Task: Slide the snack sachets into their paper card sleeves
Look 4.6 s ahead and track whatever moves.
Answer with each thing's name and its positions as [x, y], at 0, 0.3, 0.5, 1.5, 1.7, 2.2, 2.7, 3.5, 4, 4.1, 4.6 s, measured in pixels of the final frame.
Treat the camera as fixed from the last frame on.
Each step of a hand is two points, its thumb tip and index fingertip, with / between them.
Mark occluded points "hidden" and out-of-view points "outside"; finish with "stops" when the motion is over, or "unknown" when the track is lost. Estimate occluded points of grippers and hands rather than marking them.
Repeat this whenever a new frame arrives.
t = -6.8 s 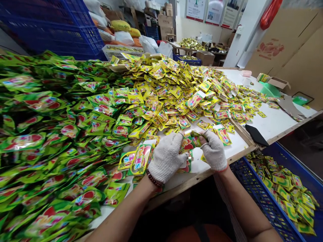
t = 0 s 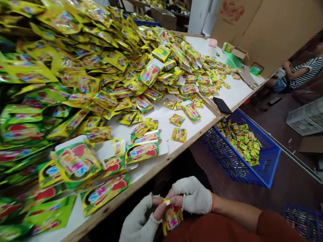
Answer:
yellow-green card sleeve: [172, 216] [172, 218] [174, 225] hidden hidden hidden hidden hidden hidden hidden hidden
yellow-green card sleeve: [143, 152] [143, 152] [143, 152] [151, 148] [160, 175] [172, 205] [173, 211] [174, 219] [186, 193] [248, 144] hidden
yellow-green card sleeve: [146, 138] [146, 138] [146, 138] [146, 138] [146, 138] [146, 138] [146, 138] [146, 138] [146, 138] [146, 138] [155, 139]
left hand: [166, 202]/[165, 206] [165, 206]/[168, 211] [166, 221]/[172, 221] [146, 155]/[148, 150] [156, 179]/[145, 158] [169, 199]/[166, 195] [167, 195]/[170, 201] [166, 219]/[172, 208] [164, 196]/[171, 186] [152, 163]/[157, 162] [151, 139]/[149, 137]
right hand: [169, 202]/[167, 204] [169, 204]/[168, 205] [177, 223]/[170, 219] [176, 166]/[178, 156] [168, 173]/[173, 160] [173, 191]/[175, 184] [169, 195]/[167, 198] [180, 211]/[171, 210] [195, 176]/[191, 171] [225, 143]/[217, 145] [184, 163]/[178, 164]

